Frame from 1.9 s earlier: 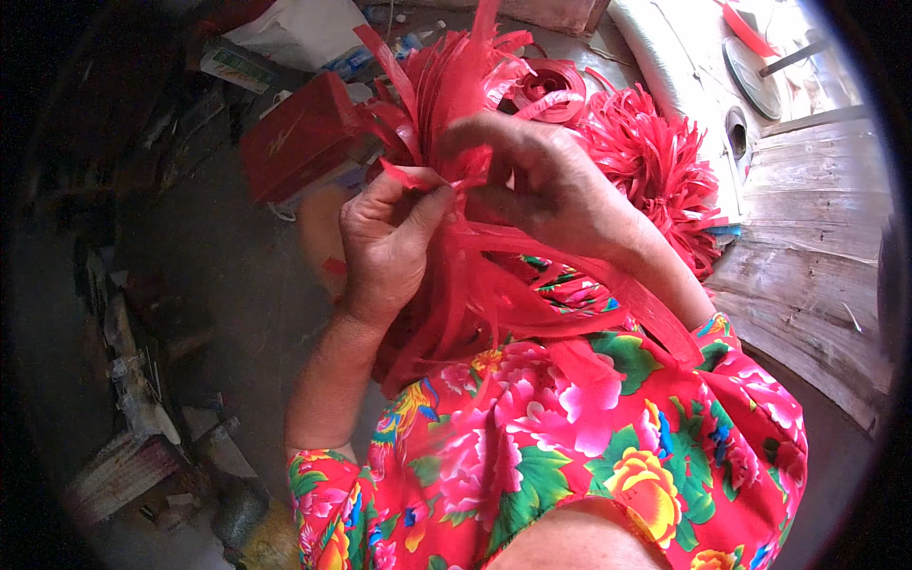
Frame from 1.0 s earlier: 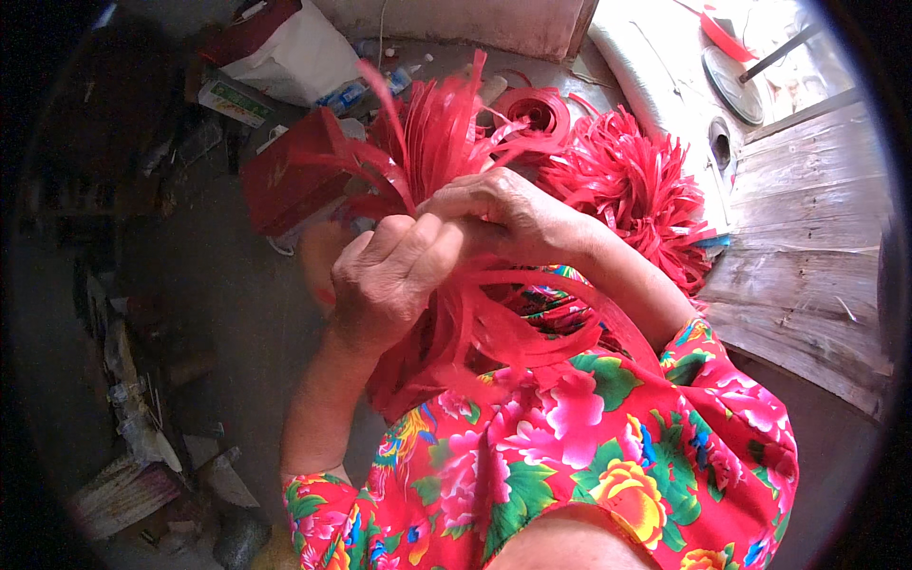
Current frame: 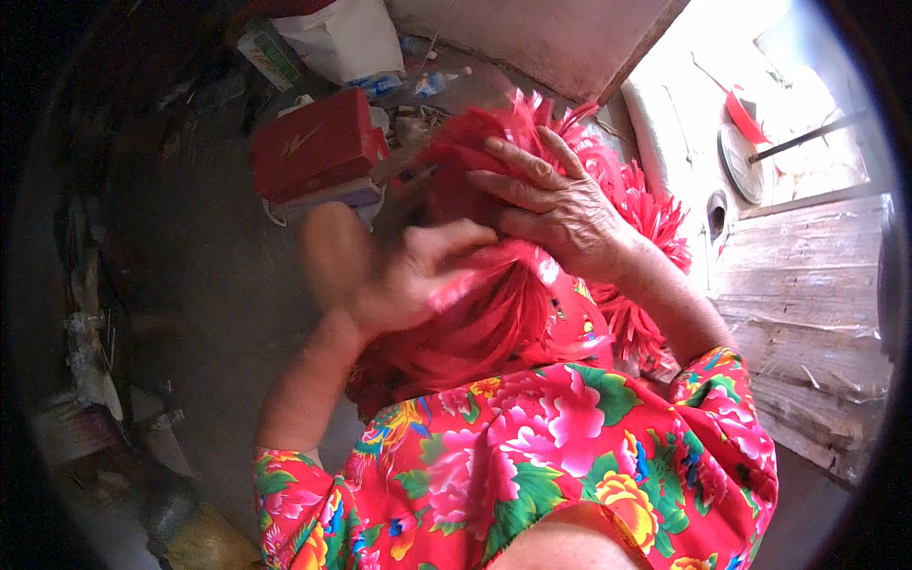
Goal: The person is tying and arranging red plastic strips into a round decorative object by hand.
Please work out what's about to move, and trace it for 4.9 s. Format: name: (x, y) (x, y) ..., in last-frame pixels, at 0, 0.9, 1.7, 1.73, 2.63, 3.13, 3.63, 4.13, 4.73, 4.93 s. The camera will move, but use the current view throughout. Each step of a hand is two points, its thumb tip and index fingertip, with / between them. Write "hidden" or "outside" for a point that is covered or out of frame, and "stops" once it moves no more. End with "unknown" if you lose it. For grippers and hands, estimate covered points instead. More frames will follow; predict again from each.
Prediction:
tied bundle of red plastic strips: (506, 249) (574, 199) (564, 176) (561, 178) (526, 186) (517, 191) (502, 198) (500, 202) (490, 170) (542, 169)
left hand: (484, 281)/(496, 246) (304, 216)/(312, 213) (548, 258)/(555, 243) (546, 249)/(554, 237) (532, 199)/(528, 175) (545, 226)/(526, 192) (523, 234)/(521, 210) (526, 240)/(515, 206) (402, 160)/(400, 129) (409, 157)/(411, 122)
right hand: (527, 234)/(496, 216) (600, 215)/(599, 200) (614, 228)/(617, 196) (606, 234)/(609, 199) (570, 273)/(570, 239) (571, 208)/(580, 173) (540, 204)/(539, 182) (532, 189)/(527, 176) (575, 253)/(567, 248) (540, 228)/(500, 219)

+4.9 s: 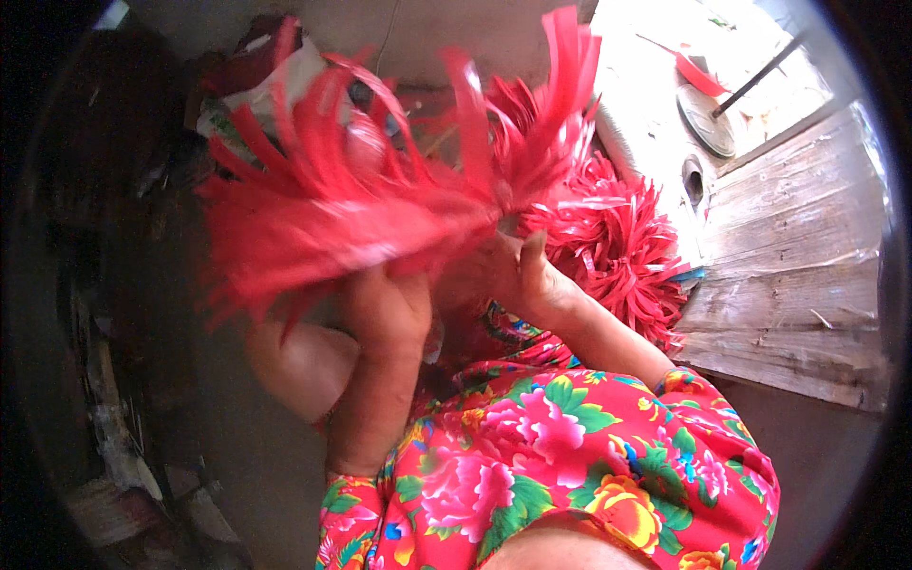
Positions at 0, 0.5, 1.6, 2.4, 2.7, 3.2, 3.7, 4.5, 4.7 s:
tied bundle of red plastic strips: (477, 202) (548, 175) (552, 215) (543, 215) (699, 80) (687, 81) (587, 190) (575, 215) (555, 235)
left hand: (352, 226)/(351, 189) (423, 253)/(417, 220) (297, 268)/(304, 262) (316, 268)/(322, 264) (322, 274)/(329, 270) (320, 284)/(322, 278) (333, 272)/(340, 263) (500, 187)/(498, 175) (460, 207)/(461, 204)
right hand: (486, 261)/(452, 259) (538, 198)/(527, 176) (553, 164)/(559, 151) (565, 156)/(574, 138) (648, 94)/(664, 79) (666, 102)/(679, 89) (585, 218)/(575, 211) (577, 247)/(571, 243) (593, 282)/(584, 283)

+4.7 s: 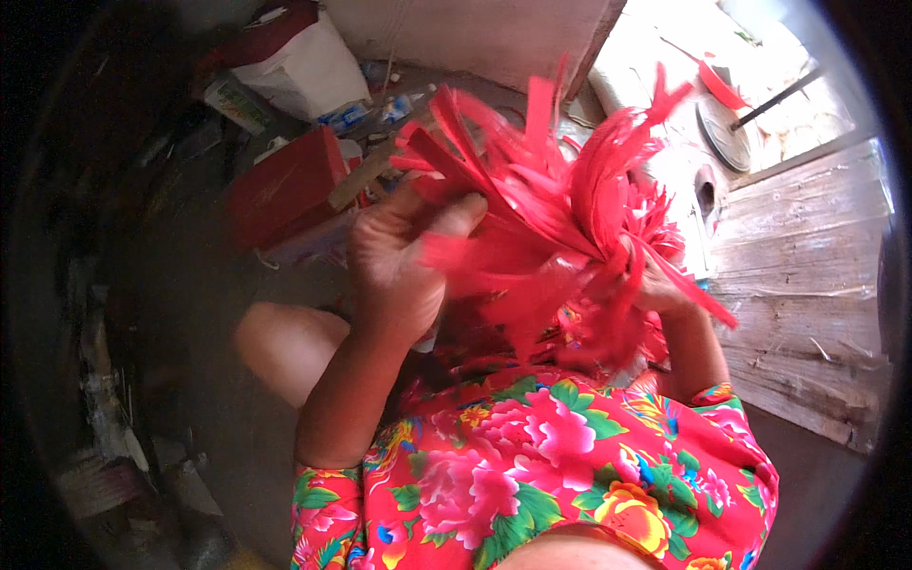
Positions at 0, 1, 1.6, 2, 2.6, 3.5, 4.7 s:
tied bundle of red plastic strips: (570, 235) (437, 337) (450, 339) (449, 344) (443, 340) (442, 338) (429, 339)
left hand: (475, 197)/(477, 194) (399, 293)/(397, 281) (408, 308)/(425, 296) (412, 318)/(431, 311) (439, 333)/(432, 317) (407, 320)/(402, 305) (393, 316)/(389, 307)
right hand: (602, 287)/(592, 286) (499, 318)/(482, 293) (495, 556)/(467, 562) (468, 465)/(446, 430) (410, 314)/(433, 308) (419, 290)/(417, 289) (427, 279)/(409, 267)

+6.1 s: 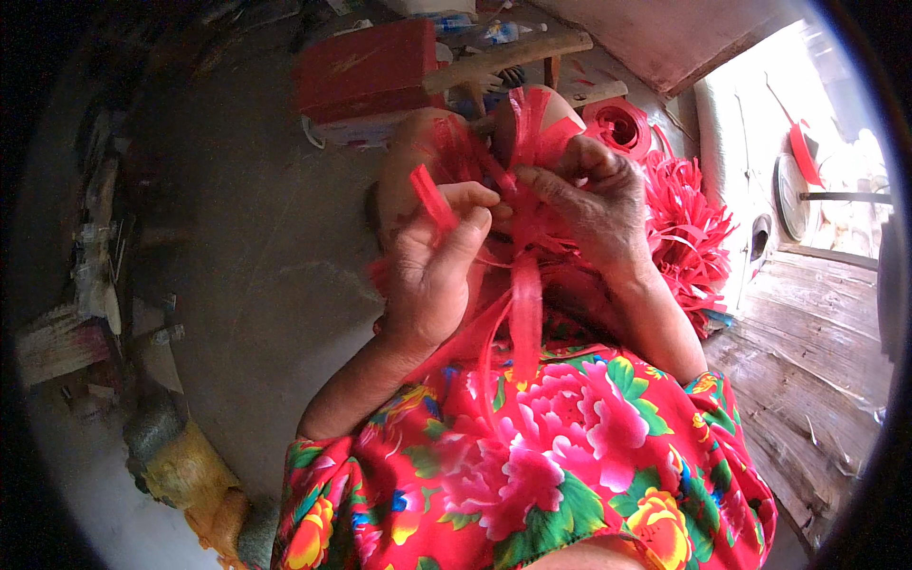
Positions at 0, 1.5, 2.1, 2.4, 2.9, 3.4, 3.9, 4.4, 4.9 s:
tied bundle of red plastic strips: (520, 249) (517, 254) (518, 261) (520, 261) (525, 238) (518, 248) (510, 245) (499, 270) (491, 265)
left hand: (480, 215)/(490, 199) (464, 211)/(472, 202) (499, 223)/(501, 203) (489, 221)/(493, 209) (445, 210)/(459, 209) (416, 189)/(452, 183) (385, 175)/(431, 170) (335, 173)/(425, 156) (459, 236)/(448, 195)
right hand: (525, 178)/(543, 182) (507, 183)/(513, 188) (487, 203)/(502, 206) (494, 196)/(514, 211) (576, 174)/(588, 175) (511, 223)/(514, 215) (531, 193)/(551, 186) (482, 264)/(478, 252) (477, 277)/(481, 263)

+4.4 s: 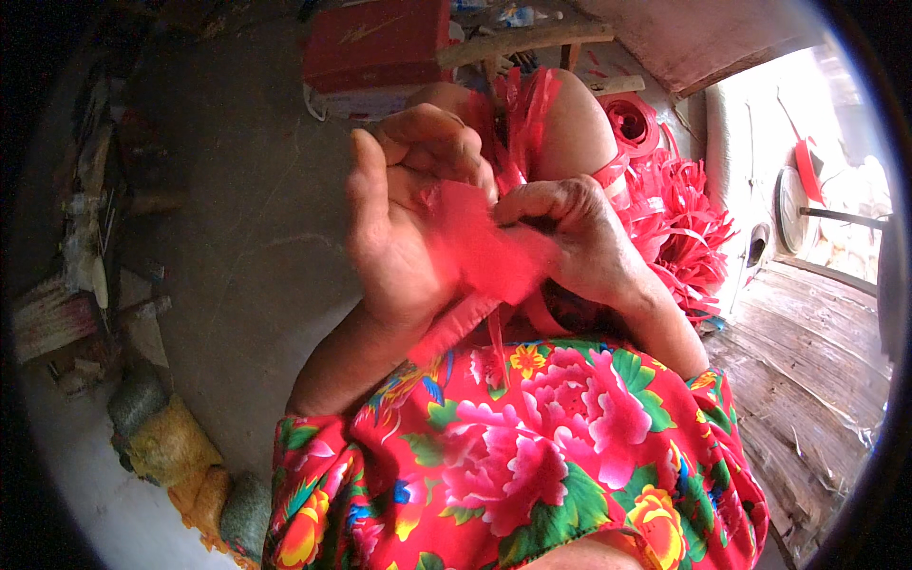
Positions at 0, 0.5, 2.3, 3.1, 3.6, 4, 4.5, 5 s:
tied bundle of red plastic strips: (513, 256) (505, 251) (535, 239) (545, 242) (566, 230) (571, 230) (567, 231) (562, 229)
left hand: (349, 138)/(450, 128) (474, 217)/(465, 173) (523, 177)/(525, 149) (540, 192)/(541, 170) (537, 178)/(547, 167) (542, 178)/(550, 164) (546, 183)/(542, 147) (521, 164)/(520, 140)
right hand: (496, 249)/(491, 236) (489, 262)/(494, 247) (532, 205)/(530, 188) (538, 183)/(546, 149) (581, 161)/(570, 144) (554, 144)/(551, 114) (543, 139)/(551, 116) (549, 132)/(540, 122)

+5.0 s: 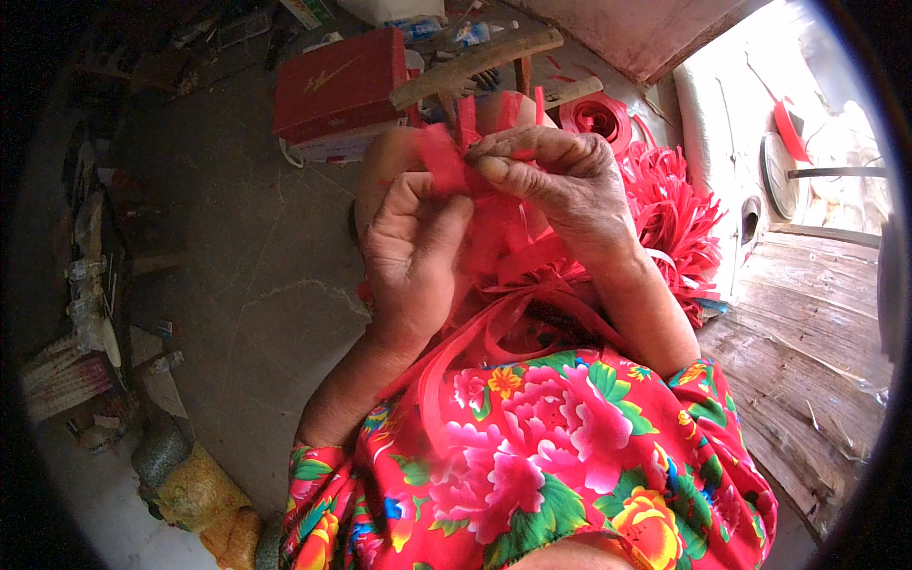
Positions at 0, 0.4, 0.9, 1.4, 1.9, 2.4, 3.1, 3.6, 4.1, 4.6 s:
tied bundle of red plastic strips: (516, 264) (515, 261) (515, 262) (516, 265) (506, 264) (526, 260) (557, 235) (550, 251) (541, 240) (437, 225)
left hand: (467, 207)/(462, 184) (460, 204)/(461, 192) (472, 204)/(468, 168) (450, 193)/(455, 193) (432, 190)/(425, 185) (405, 183)/(416, 161) (343, 471)/(365, 374) (473, 214)/(479, 224) (465, 183)/(475, 175) (345, 139)/(375, 147)
right hand: (487, 171)/(482, 159) (487, 176)/(470, 166) (481, 190)/(499, 187) (500, 146)/(509, 154) (497, 217)/(515, 183) (548, 179)/(528, 167) (617, 141)/(606, 139) (625, 161)/(601, 190) (612, 141)/(599, 138) (382, 276)/(368, 234)

